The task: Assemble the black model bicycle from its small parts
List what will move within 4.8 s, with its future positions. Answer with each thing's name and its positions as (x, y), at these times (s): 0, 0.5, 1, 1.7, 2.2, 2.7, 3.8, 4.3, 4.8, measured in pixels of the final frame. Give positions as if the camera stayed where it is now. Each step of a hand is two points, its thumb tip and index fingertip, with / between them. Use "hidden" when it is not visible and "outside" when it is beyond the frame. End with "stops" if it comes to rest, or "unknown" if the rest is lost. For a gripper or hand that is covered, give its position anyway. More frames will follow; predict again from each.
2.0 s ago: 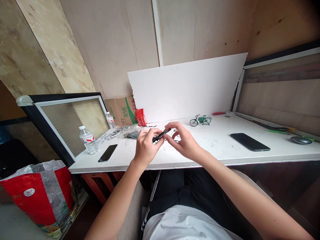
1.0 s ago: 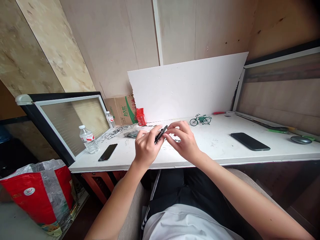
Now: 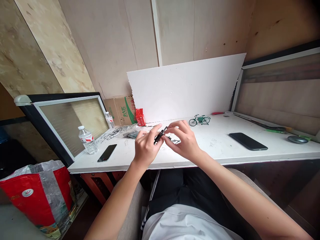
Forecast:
black model bicycle frame with wheel: (160, 136) (162, 137) (163, 139) (161, 134) (160, 132) (159, 131) (159, 136) (153, 134) (149, 133)
left hand: (162, 136)/(162, 125) (164, 137)/(161, 124) (166, 137)/(160, 124) (159, 131)/(155, 129) (159, 131)/(160, 125) (161, 130)/(157, 125) (157, 130)/(157, 131) (152, 129)/(152, 131) (150, 129)/(150, 130)
right hand: (165, 137)/(164, 134) (167, 137)/(166, 120) (168, 133)/(166, 126) (170, 130)/(160, 128) (173, 129)/(160, 123) (169, 137)/(159, 123) (169, 132)/(161, 127) (179, 129)/(176, 129) unknown

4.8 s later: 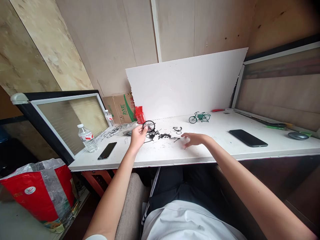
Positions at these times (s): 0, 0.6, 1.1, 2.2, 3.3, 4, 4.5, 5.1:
black model bicycle frame with wheel: (149, 131) (147, 130) (147, 131) (147, 132) (144, 131) (143, 132) (144, 132) (147, 135)
small screwdriver: (186, 146) (187, 143) (189, 143) (188, 142) (187, 142) (183, 140) stops
left hand: (149, 127)/(149, 127) (147, 125)/(147, 126) (148, 125)/(147, 126) (148, 126)/(147, 127) (145, 125)/(144, 126) (143, 126)/(143, 127) (144, 126)/(144, 128) (148, 129)/(147, 132)

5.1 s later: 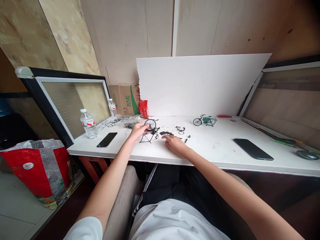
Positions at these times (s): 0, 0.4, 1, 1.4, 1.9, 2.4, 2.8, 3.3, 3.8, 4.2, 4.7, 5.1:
black model bicycle frame with wheel: (150, 130) (149, 130) (150, 131) (152, 131) (159, 131) (166, 137) (165, 138) (167, 138) stops
left hand: (152, 124)/(150, 127) (150, 124)/(149, 126) (153, 126)/(151, 128) (155, 125)/(154, 127) (161, 124)/(161, 127) (170, 128)/(171, 131) (170, 128)/(171, 132) (171, 129)/(173, 132) stops
right hand: (167, 142)/(163, 138) (166, 159)/(164, 150) (166, 156)/(162, 156) (172, 146)/(166, 148) (168, 132)/(168, 131) (171, 137)/(173, 129) (171, 137)/(174, 130) (171, 137)/(174, 130) (171, 137)/(175, 130) (172, 135)/(177, 125) (172, 134)/(178, 127) (175, 134)/(177, 131)

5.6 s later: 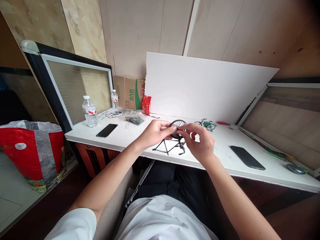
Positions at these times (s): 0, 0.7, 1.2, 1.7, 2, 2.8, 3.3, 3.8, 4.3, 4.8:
black model bicycle frame with wheel: (174, 137) (168, 130) (168, 131) (162, 128) (151, 132) (154, 136) stops
small screwdriver: hidden (185, 142) (185, 142) (185, 142) (185, 140) (186, 138) (175, 132) (173, 132) hidden hidden
left hand: (181, 128)/(181, 131) (174, 127)/(172, 124) (173, 127)/(171, 125) (165, 125)/(164, 123) (153, 127)/(153, 127) (157, 131)/(156, 131) (158, 133)/(157, 133) stops
right hand: (182, 131)/(183, 128) (185, 127)/(183, 126) (191, 143)/(184, 141) (187, 141)/(184, 140) (185, 140)/(183, 140) (185, 136)/(184, 137) (178, 131)/(174, 131) stops

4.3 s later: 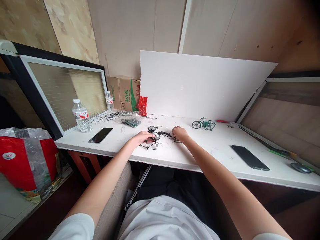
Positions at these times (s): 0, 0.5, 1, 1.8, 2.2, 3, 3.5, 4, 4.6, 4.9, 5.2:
black model bicycle frame with wheel: (151, 141) (152, 141) (153, 139) (174, 137) (175, 140) stops
left hand: (156, 136)/(155, 136) (157, 136)/(155, 137) (157, 135)/(155, 135) (178, 133)/(178, 132) (181, 135)/(182, 132) (181, 135)/(182, 132) (184, 135)/(182, 133) (184, 135)/(181, 134) (182, 133)/(179, 131) (182, 134)/(178, 135) (182, 135)/(180, 134)
right hand: (176, 134)/(174, 135) (175, 135)/(174, 135) (174, 132)/(173, 132) (180, 130)/(180, 133) (181, 133)/(181, 134) (180, 134)/(179, 135) (181, 134)/(179, 134) (182, 133)/(180, 134) (182, 136)/(176, 134) stops

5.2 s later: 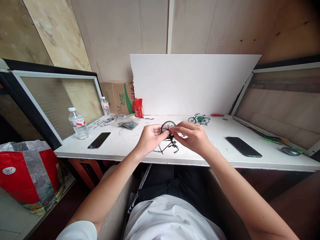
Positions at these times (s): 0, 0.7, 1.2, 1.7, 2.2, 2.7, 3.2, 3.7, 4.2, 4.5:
black model bicycle frame with wheel: (168, 137) (169, 134) (170, 132) stops
right hand: (174, 133)/(169, 132) (175, 131)/(172, 131) (175, 131)/(177, 134) (174, 129)/(179, 137) (174, 130)/(179, 137) (175, 129)/(179, 138) (174, 129)/(178, 137) (175, 128)/(178, 137) (174, 129)/(178, 137) (174, 132)/(175, 134)

